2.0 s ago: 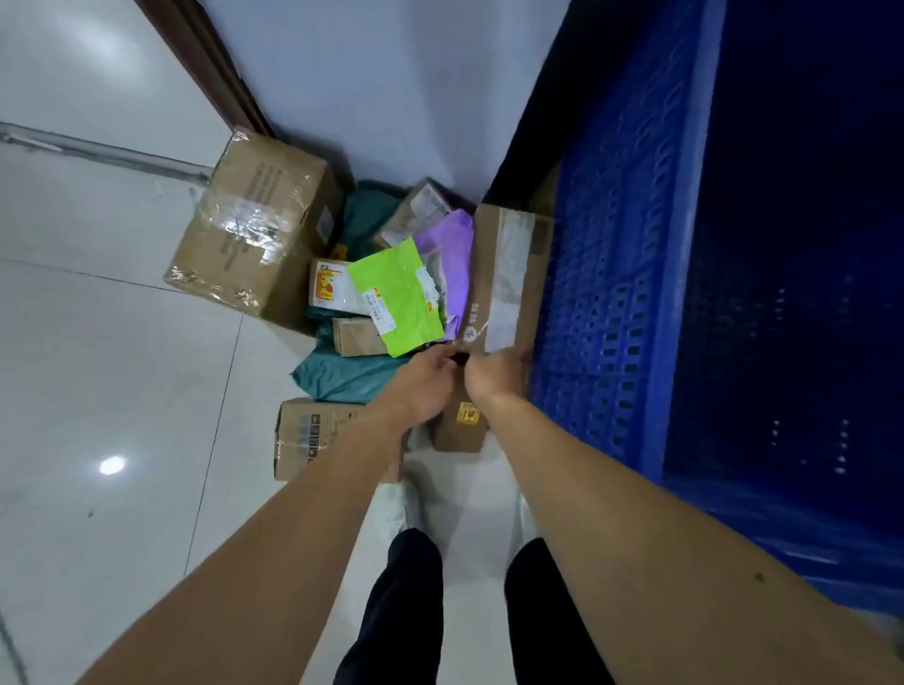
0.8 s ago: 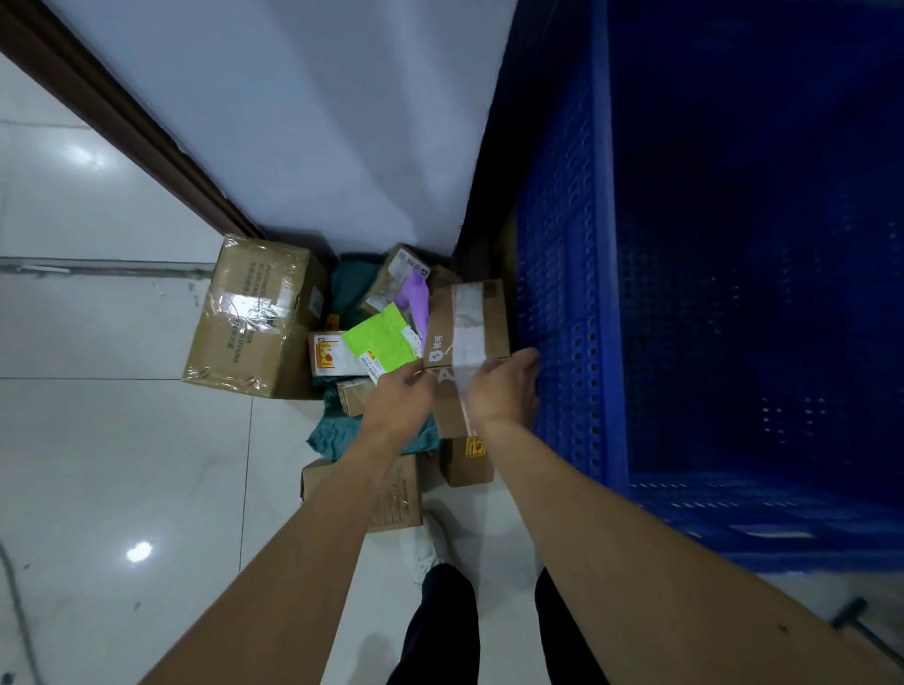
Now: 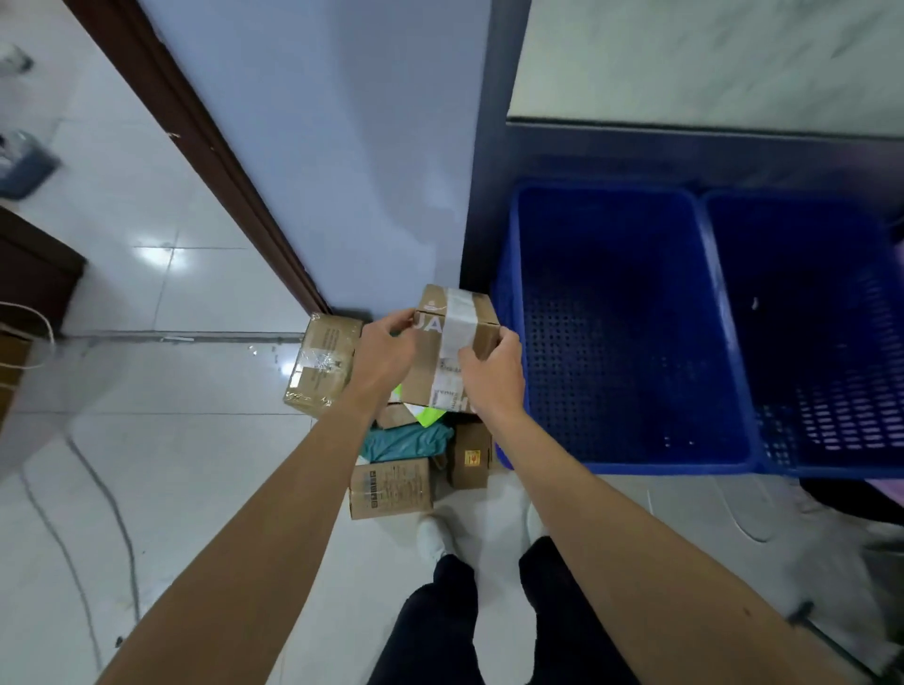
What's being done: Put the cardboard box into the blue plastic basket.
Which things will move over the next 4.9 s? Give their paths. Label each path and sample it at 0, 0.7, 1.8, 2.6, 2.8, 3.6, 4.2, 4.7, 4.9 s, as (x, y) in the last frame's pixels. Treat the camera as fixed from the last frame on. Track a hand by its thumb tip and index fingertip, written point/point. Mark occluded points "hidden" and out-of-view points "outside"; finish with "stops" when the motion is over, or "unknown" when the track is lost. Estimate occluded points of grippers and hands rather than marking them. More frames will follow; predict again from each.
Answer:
cardboard box with orange patch and white tape: (451, 349) (817, 343) outside outside outside (832, 393) (760, 432) (749, 432) (748, 431)
left hand: (414, 332)/(430, 313) (795, 305)/(824, 295) outside outside outside (798, 394)/(770, 380) (737, 441)/(702, 395) (726, 434)/(700, 394) (727, 429)/(700, 395)
right hand: (461, 345)/(492, 330) (777, 321)/(903, 268) outside outside outside (877, 360)/(851, 371) (785, 395)/(774, 404) (772, 416)/(764, 425) (771, 430)/(761, 431)

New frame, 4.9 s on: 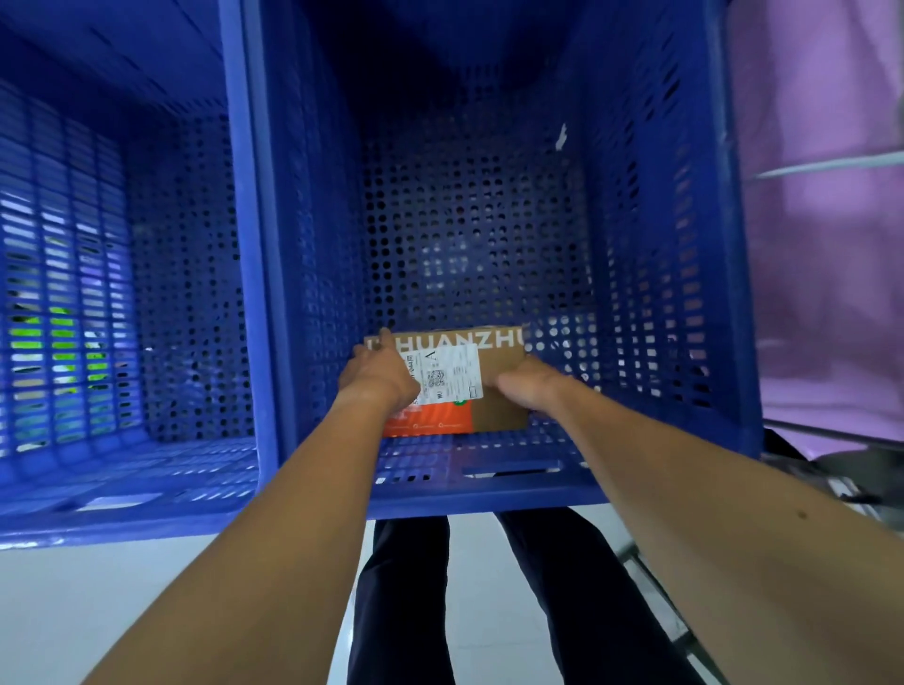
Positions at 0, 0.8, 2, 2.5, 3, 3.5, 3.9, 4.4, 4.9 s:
cardboard box with green logo and black print: (43, 487) (43, 487) (43, 487) (43, 487) (43, 487) (39, 483) (48, 483) outside outside
left hand: (400, 385)/(380, 328) (383, 398)/(344, 299) outside outside outside outside outside/(7, 497) outside outside
right hand: (484, 376)/(502, 368) (509, 381)/(569, 417) outside outside outside (69, 487)/(112, 467) (58, 477)/(107, 468) outside/(8, 503) outside

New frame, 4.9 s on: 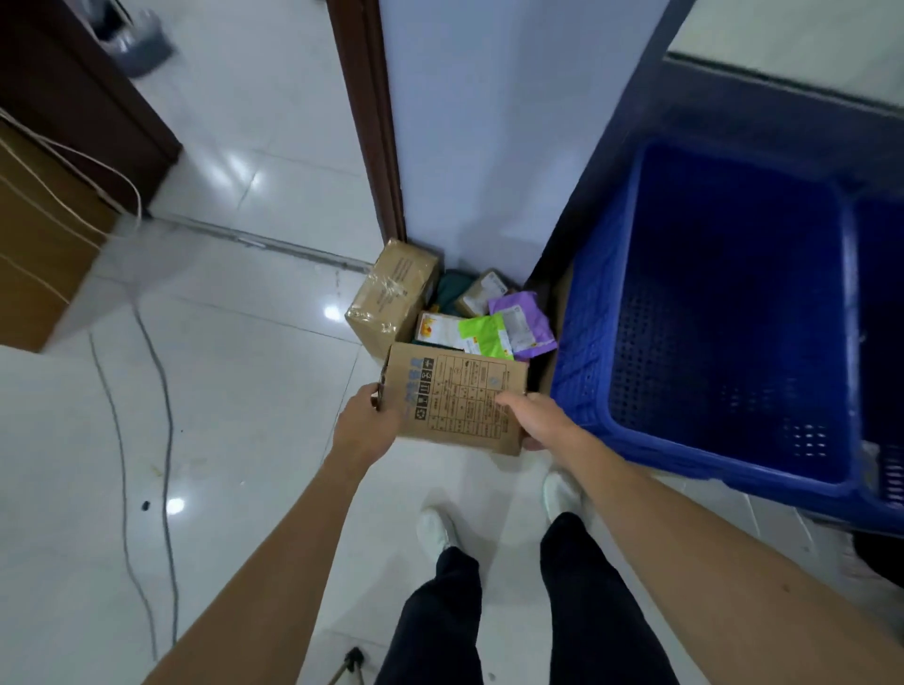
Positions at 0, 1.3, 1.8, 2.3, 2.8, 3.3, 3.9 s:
cardboard box with green logo and black print: (455, 398) outside outside outside outside outside (873, 403)
left hand: (398, 388)/(387, 386) outside outside outside outside outside outside
right hand: (496, 392)/(506, 407) outside outside outside outside outside outside

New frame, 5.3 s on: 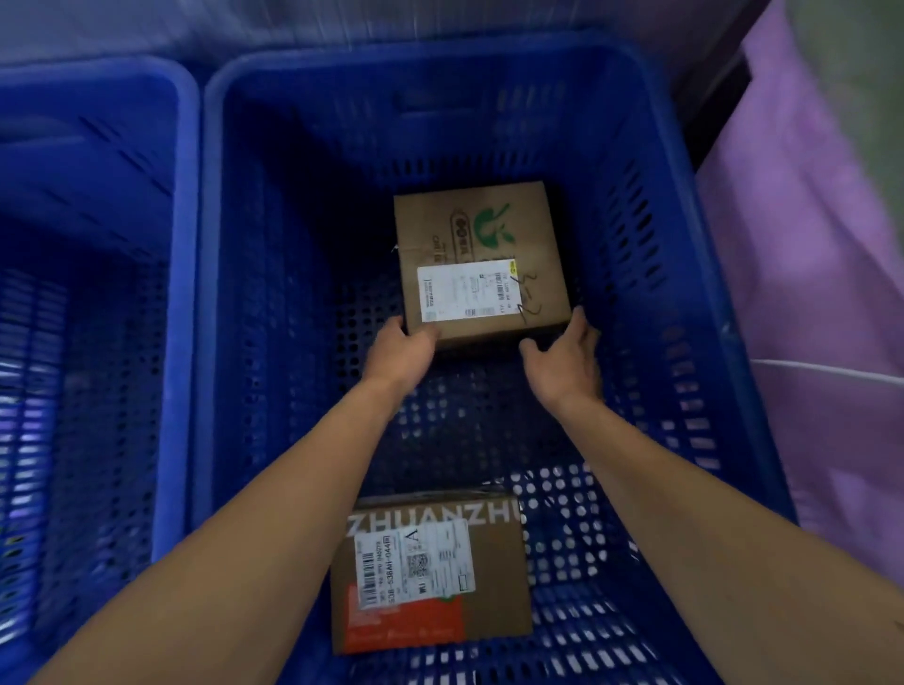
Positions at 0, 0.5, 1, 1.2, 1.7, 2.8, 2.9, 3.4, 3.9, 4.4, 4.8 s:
cardboard box with green logo and black print: (480, 264) (466, 290) (427, 344) (430, 345) (428, 363) (408, 427) stops
left hand: (435, 321)/(414, 316) (443, 397)/(441, 403) (464, 435)/(466, 449) (394, 354)/(401, 358) (385, 392)/(351, 346) (336, 675)/(281, 553) outside/(201, 628) unknown
right hand: (530, 337)/(585, 305) (523, 332)/(567, 321) (495, 336)/(514, 279) (498, 339)/(522, 305) (495, 370)/(509, 367) (430, 644)/(445, 618) outside outside unknown

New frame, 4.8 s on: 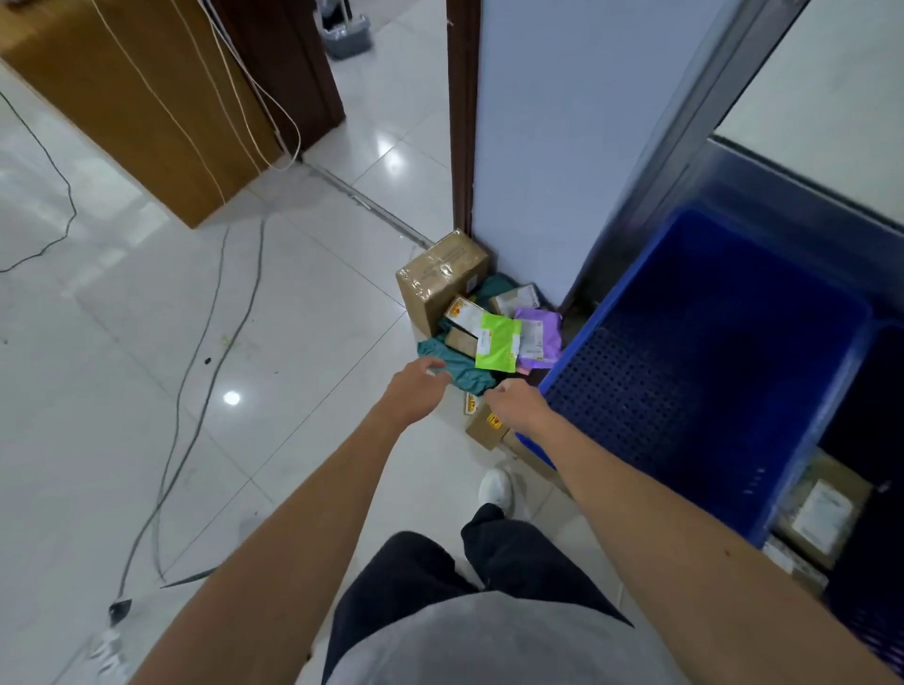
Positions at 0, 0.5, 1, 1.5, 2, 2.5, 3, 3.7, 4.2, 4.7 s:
small cardboard box with yellow fragile stickers: (490, 424) (490, 424) (490, 424) (497, 416) (484, 416) (462, 394) (438, 325) (553, 325) (762, 369) (781, 344)
left hand: (448, 371)/(446, 366) (440, 360)/(442, 362) (448, 408)/(454, 409) (473, 426)/(475, 417) (460, 425)/(468, 425) (441, 404)/(449, 403) (414, 325)/(416, 325) (514, 330)/(512, 323) (691, 379)/(685, 369) (764, 327)/(738, 358)
right hand: (489, 394)/(498, 408) (464, 387)/(468, 405) (475, 428)/(477, 433) (484, 439)/(497, 447) (483, 437)/(484, 441) (466, 414)/(468, 421) (446, 345)/(447, 350) (564, 352)/(587, 359) (728, 402)/(795, 403) (721, 411)/(768, 361)

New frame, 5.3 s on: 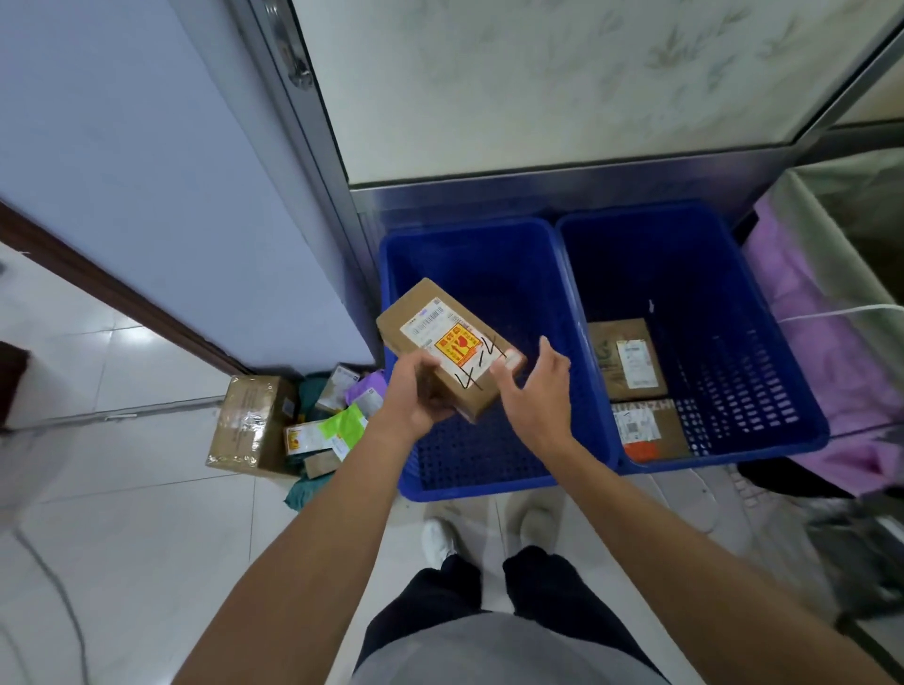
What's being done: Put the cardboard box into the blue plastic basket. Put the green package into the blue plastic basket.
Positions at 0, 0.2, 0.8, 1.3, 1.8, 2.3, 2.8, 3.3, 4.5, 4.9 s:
small cardboard box with yellow fragile stickers: (449, 347) (458, 347) (484, 386) (478, 441) (468, 464) (467, 461) (469, 461) (469, 461) (469, 461) hidden
left hand: (443, 367)/(454, 357) (452, 376)/(461, 357) (451, 396)/(417, 361) (454, 443)/(432, 417) (448, 465)/(424, 439) (446, 464)/(432, 447) (479, 469)/(466, 456) (468, 463)/(449, 457) (258, 541)/(258, 531) (300, 528)/(297, 523)
right hand: (495, 359)/(544, 335) (491, 350)/(517, 363) (516, 364)/(531, 366) (507, 438)/(507, 431) (484, 456)/(494, 451) (483, 460)/(505, 446) (503, 449)/(521, 445) (491, 474)/(504, 458) (325, 534)/(345, 545) (348, 524)/(367, 531)

